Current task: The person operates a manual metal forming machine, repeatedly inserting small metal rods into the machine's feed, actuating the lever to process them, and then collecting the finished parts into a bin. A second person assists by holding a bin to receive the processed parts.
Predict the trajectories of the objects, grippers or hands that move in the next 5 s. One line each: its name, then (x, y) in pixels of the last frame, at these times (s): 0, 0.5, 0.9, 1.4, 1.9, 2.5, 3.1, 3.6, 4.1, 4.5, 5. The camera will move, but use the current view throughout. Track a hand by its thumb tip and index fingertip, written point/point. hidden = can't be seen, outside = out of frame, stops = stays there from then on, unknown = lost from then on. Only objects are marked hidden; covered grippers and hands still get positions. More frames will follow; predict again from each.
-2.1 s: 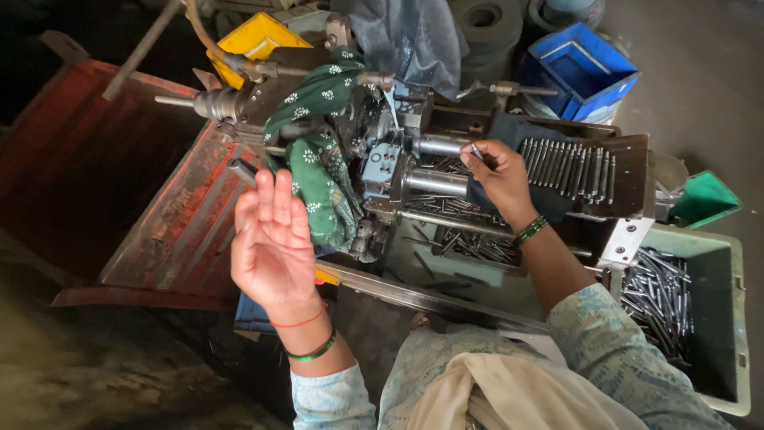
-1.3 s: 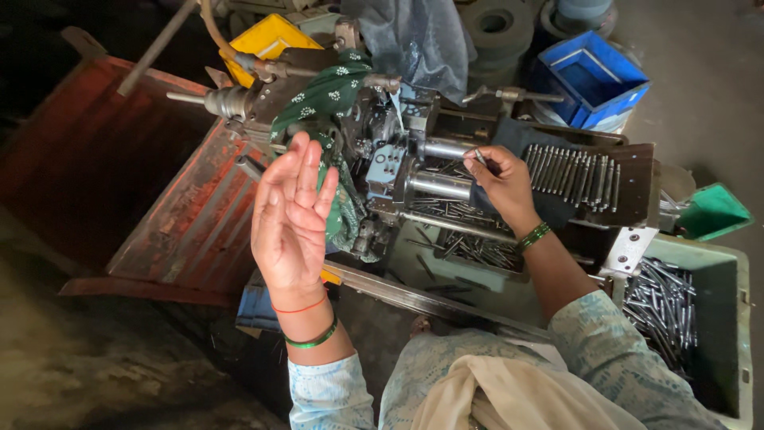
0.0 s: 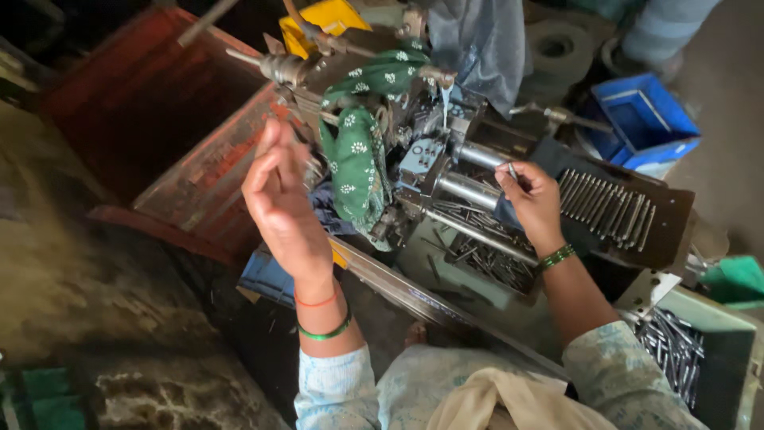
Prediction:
small steel rod: (512, 172) (517, 168) (524, 168) (473, 154) (454, 143) (471, 147) (469, 146) (455, 137) hidden hidden hidden
left hand: (266, 206)/(275, 148) (408, 174)/(399, 146) (410, 190)/(408, 160) (419, 149)/(420, 117) (436, 155)/(408, 157) (435, 149)/(413, 158) (426, 154)/(403, 165) (425, 156)/(399, 170) (427, 158)/(401, 169) stops
right hand: (499, 174)/(499, 168) (502, 172)/(506, 166) (511, 172)/(512, 167) (474, 160)/(479, 154) (458, 138)/(462, 151) (483, 146)/(489, 151) (489, 154)/(484, 148) (465, 148)/(458, 136) (465, 161)/(464, 135) (457, 169)/(460, 140) (456, 170)/(460, 141)

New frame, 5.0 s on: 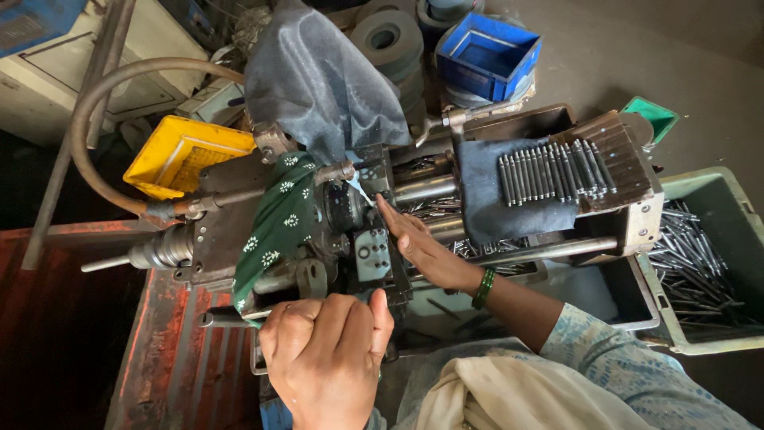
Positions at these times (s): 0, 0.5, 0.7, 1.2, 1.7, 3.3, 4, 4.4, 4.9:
left hand: (380, 295)/(363, 326) (398, 298)/(364, 321) (389, 296)/(362, 315) (375, 301)/(363, 325) (374, 304)/(362, 327) unknown
right hand: (401, 240)/(380, 203) (399, 242)/(380, 204) (399, 243)/(380, 204) (398, 249)/(380, 210) (396, 249)/(380, 209) (722, 245)/(712, 216) (668, 210)/(661, 205) (642, 208)/(639, 210) (643, 247)/(647, 240)

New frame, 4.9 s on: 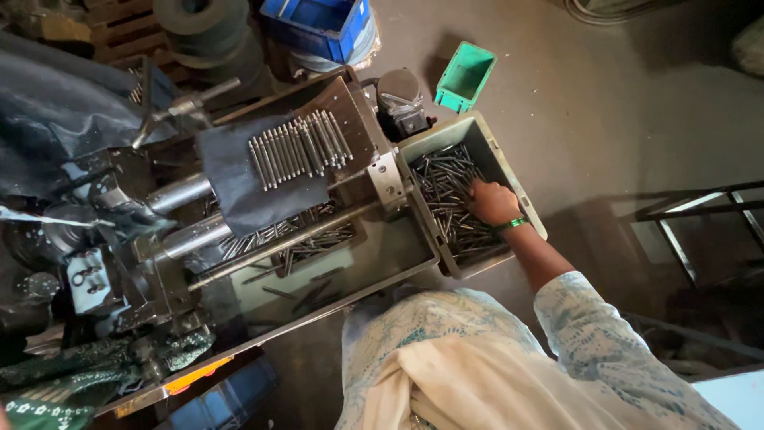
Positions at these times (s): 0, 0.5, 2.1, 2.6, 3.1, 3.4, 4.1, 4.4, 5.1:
left hand: (41, 346)/(31, 365) (31, 359)/(24, 377) unknown
right hand: (470, 201)/(474, 193) (459, 182)/(463, 176) (442, 203)/(444, 198) (461, 157)/(459, 163) (458, 174)/(461, 170) (457, 183)/(463, 176) (462, 214)/(457, 208) (470, 241)/(465, 232) (335, 183)/(320, 145)

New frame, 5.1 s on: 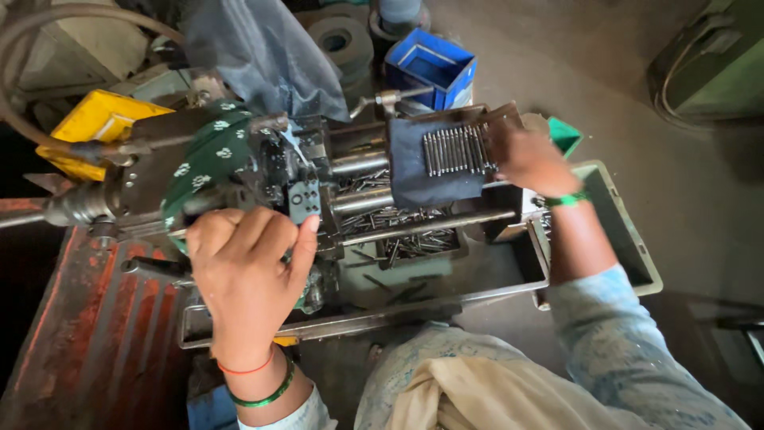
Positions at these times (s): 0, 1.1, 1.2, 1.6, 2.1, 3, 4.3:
small steel rod: hidden (397, 145) (393, 147) (375, 149) (373, 144) (332, 165) (337, 165)
left hand: (315, 217)/(288, 248) (316, 229)/(290, 251) (314, 227)/(288, 251) (307, 213)/(279, 239) (305, 209)/(273, 238) (324, 201)/(305, 237) (322, 204)/(306, 240)
right hand: (499, 163)/(496, 132) (393, 147)/(388, 142) (389, 149)/(384, 145) (386, 156)/(382, 152) (382, 153)/(380, 147) (336, 165)/(340, 161) (357, 158)/(347, 156)

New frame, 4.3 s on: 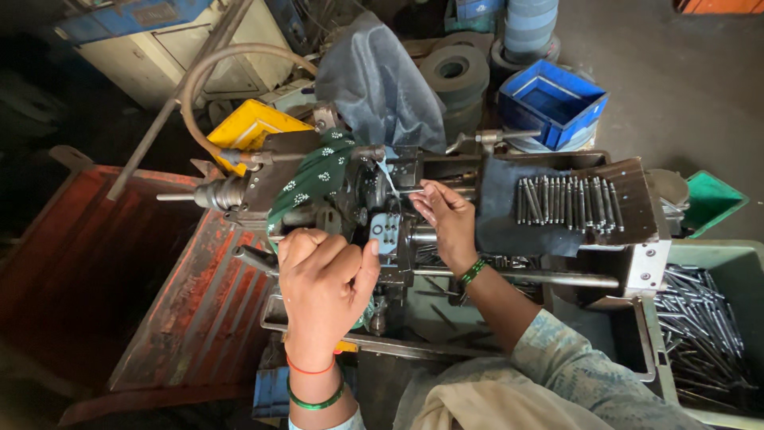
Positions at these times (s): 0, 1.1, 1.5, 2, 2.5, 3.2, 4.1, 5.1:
right hand: (429, 189)/(421, 184) (412, 216)/(402, 186) (412, 217)/(403, 186) (412, 218)/(402, 187) (412, 217)/(403, 188) (411, 218)/(402, 188) (440, 219)/(434, 197) (549, 247)/(568, 172)

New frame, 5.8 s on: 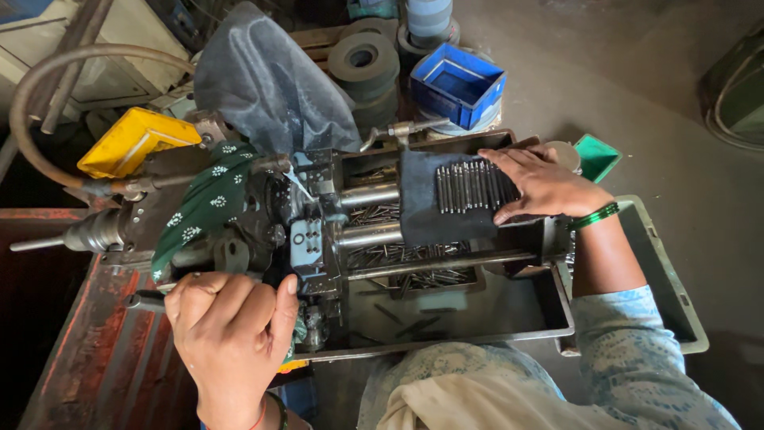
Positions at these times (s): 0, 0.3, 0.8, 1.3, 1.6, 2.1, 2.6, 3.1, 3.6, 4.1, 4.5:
left hand: (292, 278)/(271, 311) (290, 274)/(269, 309) (244, 281)/(219, 322) (244, 263)/(220, 313) (260, 250)/(231, 305) (236, 252)/(215, 296) (241, 255)/(222, 293) (246, 261)/(226, 299) (255, 269)/(226, 310) (248, 271)/(226, 314) (253, 276)/(223, 319)
right hand: (495, 224)/(481, 151) (499, 213)/(495, 143) (619, 218)/(618, 210) (573, 236)/(566, 229) (565, 238)/(562, 235) (582, 251)/(589, 249) (572, 260)/(579, 255) (564, 251)/(573, 247) (588, 231)/(593, 231) (632, 216)/(620, 220) (582, 237)/(586, 234)

